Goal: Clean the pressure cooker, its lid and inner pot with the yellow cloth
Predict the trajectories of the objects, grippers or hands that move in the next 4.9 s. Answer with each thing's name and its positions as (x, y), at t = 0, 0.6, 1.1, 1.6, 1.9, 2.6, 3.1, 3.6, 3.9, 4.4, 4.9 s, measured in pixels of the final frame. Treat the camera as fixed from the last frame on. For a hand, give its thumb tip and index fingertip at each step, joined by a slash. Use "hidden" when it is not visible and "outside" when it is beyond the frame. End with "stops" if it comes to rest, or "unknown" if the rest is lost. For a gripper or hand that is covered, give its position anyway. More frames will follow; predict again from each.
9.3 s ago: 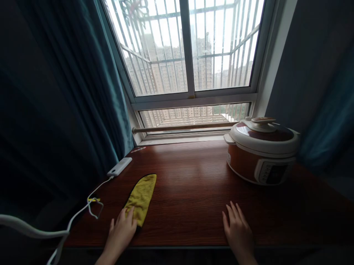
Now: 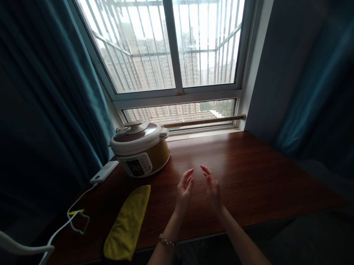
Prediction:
right hand: (205, 178)/(203, 169) (193, 178)/(192, 167) (196, 175)/(193, 167) stops

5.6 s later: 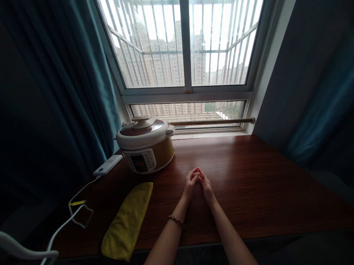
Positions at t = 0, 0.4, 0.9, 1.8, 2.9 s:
yellow cloth: (128, 221) (128, 221) (128, 221) (128, 221) (163, 205)
left hand: (198, 174)/(199, 168) (198, 174)/(199, 169) (198, 174)/(199, 169) (199, 174)/(199, 169) (181, 213)/(184, 203)

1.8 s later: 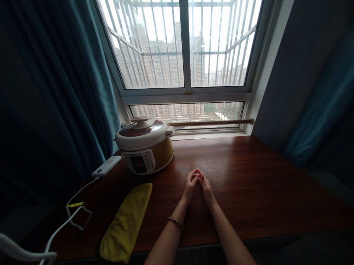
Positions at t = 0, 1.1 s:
yellow cloth: (127, 222) (163, 206)
left hand: (198, 175)/(199, 170) (181, 214)/(184, 204)

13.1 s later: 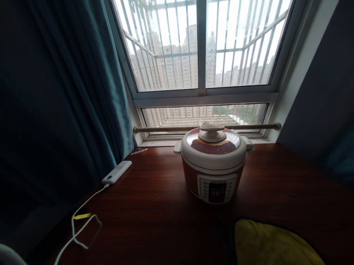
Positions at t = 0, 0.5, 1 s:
yellow cloth: (272, 245) (274, 255) (316, 261)

